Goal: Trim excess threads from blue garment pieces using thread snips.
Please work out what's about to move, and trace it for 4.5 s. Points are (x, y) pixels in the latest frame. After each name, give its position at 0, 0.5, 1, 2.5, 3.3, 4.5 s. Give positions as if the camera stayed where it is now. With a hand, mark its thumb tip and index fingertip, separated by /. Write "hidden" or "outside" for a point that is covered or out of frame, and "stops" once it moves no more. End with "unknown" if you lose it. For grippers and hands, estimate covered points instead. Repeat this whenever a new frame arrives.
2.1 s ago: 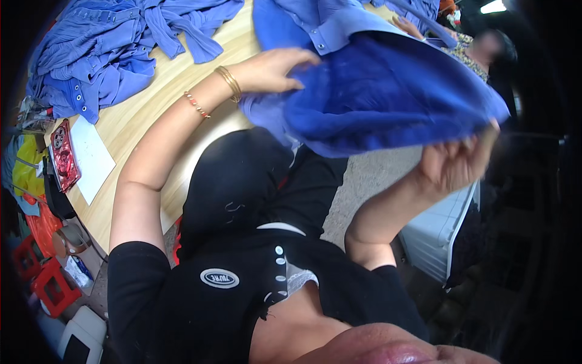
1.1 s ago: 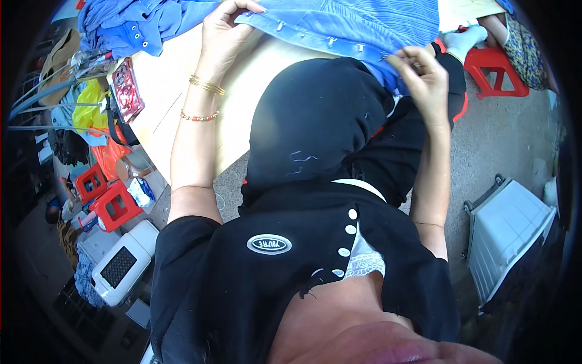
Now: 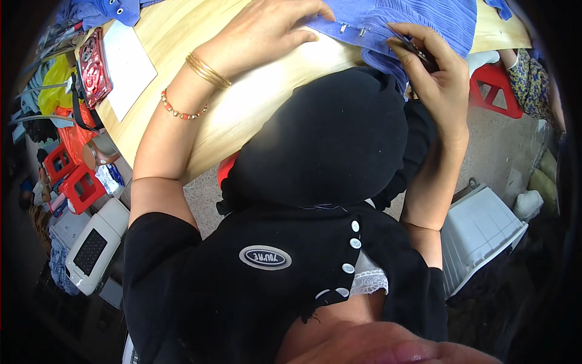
blue pleated garment with metal hooks: (405, 23) (402, 22) (410, 11) (406, 22) (412, 30) (413, 27)
black thread snips: (415, 50) (416, 37) (380, 17) (341, 26) (342, 25) (335, 22)
left hand: (314, 32)/(328, 18) (316, 23)/(313, 20) (318, 3)/(316, 5) (279, 29)/(286, 21) (295, 34)/(298, 28) (300, 6)/(301, 5)
right hand: (401, 48)/(393, 27) (396, 31)/(388, 10) (362, 13)/outside (334, 35)/(333, 15) (335, 32)/(340, 17) (332, 29)/(335, 19)

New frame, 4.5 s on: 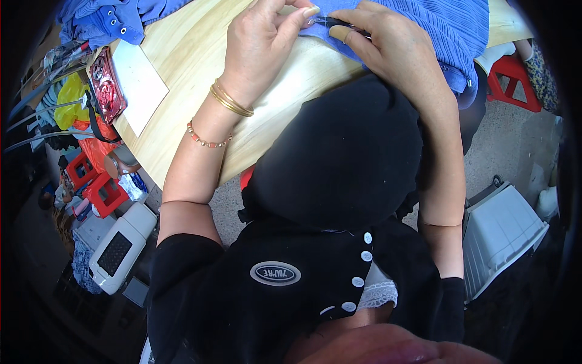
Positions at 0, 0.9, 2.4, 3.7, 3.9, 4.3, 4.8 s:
blue pleated garment with metal hooks: (426, 25) (429, 27) (421, 22) (429, 20) (429, 20) (400, 32) (420, 38)
black thread snips: (344, 25) (352, 20) (384, 27) (356, 23) (349, 25) (424, 24) (412, 35)
left hand: (305, 12)/(305, 10) (286, 3)/(286, 5) (323, 16)/(314, 10) (302, 12)/(293, 10) (304, 19)/(298, 14) (278, 73)/(251, 72) (349, 37)/(350, 24)
right hand: (340, 33)/(343, 22) (343, 22)/(345, 14) (376, 31)/(376, 10) (353, 28)/(355, 14) (347, 30)/(351, 17) (405, 21)/(410, 4) (396, 36)/(401, 16)

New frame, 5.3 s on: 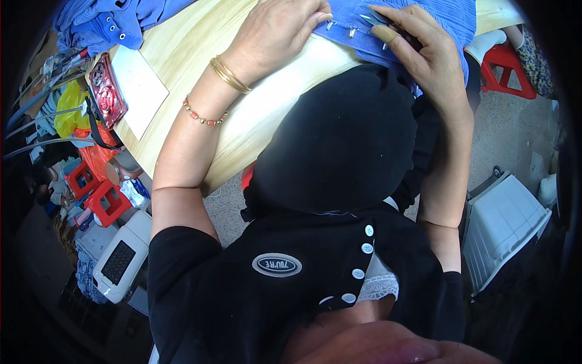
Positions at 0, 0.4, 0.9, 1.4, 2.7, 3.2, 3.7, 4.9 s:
blue pleated garment with metal hooks: (400, 24) (398, 23) (401, 19) (396, 26) (399, 42) (399, 38) (398, 37) (403, 41)
black thread snips: (389, 25) (382, 27) (364, 28) (444, 58) (427, 56) (413, 58) (418, 53) (425, 63)
left hand: (327, 19)/(319, 15) (322, 12)/(315, 8) (321, 18)/(312, 14) (318, 17)/(314, 11) (371, 43)/(373, 37) (362, 34)/(365, 31) (367, 47)/(365, 47) (384, 34)/(377, 30)
right hand: (379, 31)/(379, 9) (373, 32)/(373, 13) (371, 36)/(366, 17) (431, 59)/(432, 36) (415, 60)/(419, 40) (393, 50)/(396, 28) (413, 59)/(415, 40) (416, 64)/(422, 42)

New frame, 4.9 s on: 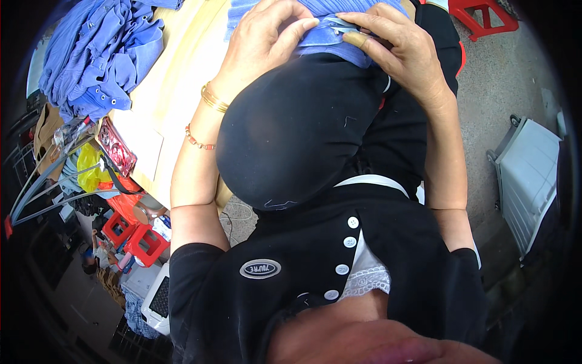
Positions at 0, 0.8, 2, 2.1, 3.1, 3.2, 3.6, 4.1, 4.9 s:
blue pleated garment with metal hooks: (329, 20) (317, 19) (329, 9) (328, 7) outside outside outside (324, 83) (335, 108)
black thread snips: (359, 30) (333, 27) (406, 31) (407, 29) outside outside hidden hidden (407, 114)
left hand: (309, 23)/(302, 23) (289, 19)/(293, 13) (224, 14)/outside (217, 15)/outside unknown
right hand: (350, 36)/(347, 12) (327, 33)/(322, 12) (383, 28)/(388, 18) (385, 27)/(389, 18) outside outside unknown

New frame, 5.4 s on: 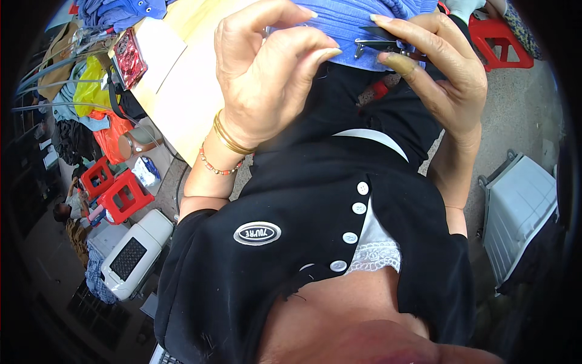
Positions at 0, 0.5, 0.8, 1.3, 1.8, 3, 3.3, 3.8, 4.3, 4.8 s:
blue pleated garment with metal hooks: (364, 25) (367, 15) (353, 21) (382, 36) (358, 34) (330, 28) (333, 29) (345, 37) (337, 39) (344, 32)
black thread snips: (393, 45) (376, 49) (432, 42) (441, 53) (410, 63) (374, 59) (378, 62) (402, 48) (427, 39) (417, 42)
left hand: (317, 46)/(320, 39) (346, 66)/(346, 58) (354, 144)/(326, 118) (391, 49)/(395, 35) (348, 55)/(355, 45) (350, 78)/(349, 70) (353, 79)/(353, 71) (332, 67)/(323, 36) (234, 28)/(225, 16) (246, 21)/outside
right hand: (390, 62)/(382, 22) (388, 65)/(378, 32) (414, 54)/(423, 19) (416, 57)/(431, 25) (398, 74)/(405, 38) (374, 74)/(376, 39) (378, 76)/(381, 41) (390, 59)/(396, 29) (408, 50)/(421, 20) (404, 53)/(415, 21)

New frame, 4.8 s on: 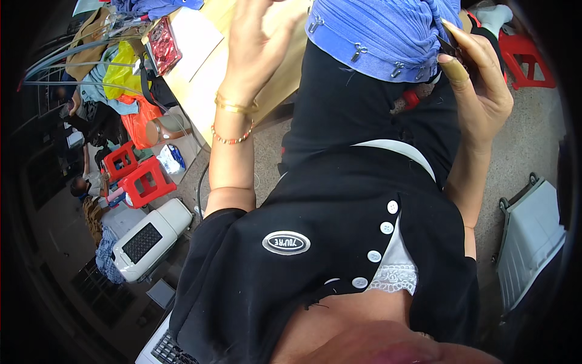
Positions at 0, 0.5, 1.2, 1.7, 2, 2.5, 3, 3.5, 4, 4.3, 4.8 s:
blue pleated garment with metal hooks: (382, 35) (379, 35) (382, 32) (382, 33) (384, 31) (377, 34) (399, 51) (402, 53) (398, 48) (399, 47) (386, 39)
black thread snips: (453, 50) (414, 55) (409, 57) (403, 58) (391, 59) (423, 54) (446, 72) (432, 80) (430, 79) (430, 78) (420, 80)
left hand: (285, 17)/outside (335, 53)/(339, 26) (357, 47)/(354, 31) (355, 46)/(345, 36) (338, 54)/(346, 42) (341, 130)/(349, 120) (358, 64)/(383, 49) (355, 54)/(376, 57) (369, 69)/(384, 57) (358, 58)/(372, 50) (376, 80)/(390, 82)
right hand: (440, 60)/(451, 29) (408, 68)/(407, 27) (404, 70)/(400, 29) (404, 72)/(400, 37) (398, 73)/(387, 40) (420, 65)/(419, 31) (435, 83)/(446, 53) (421, 93)/(437, 62) (399, 64)/(422, 42) (420, 90)/(434, 62) (418, 89)/(429, 66)

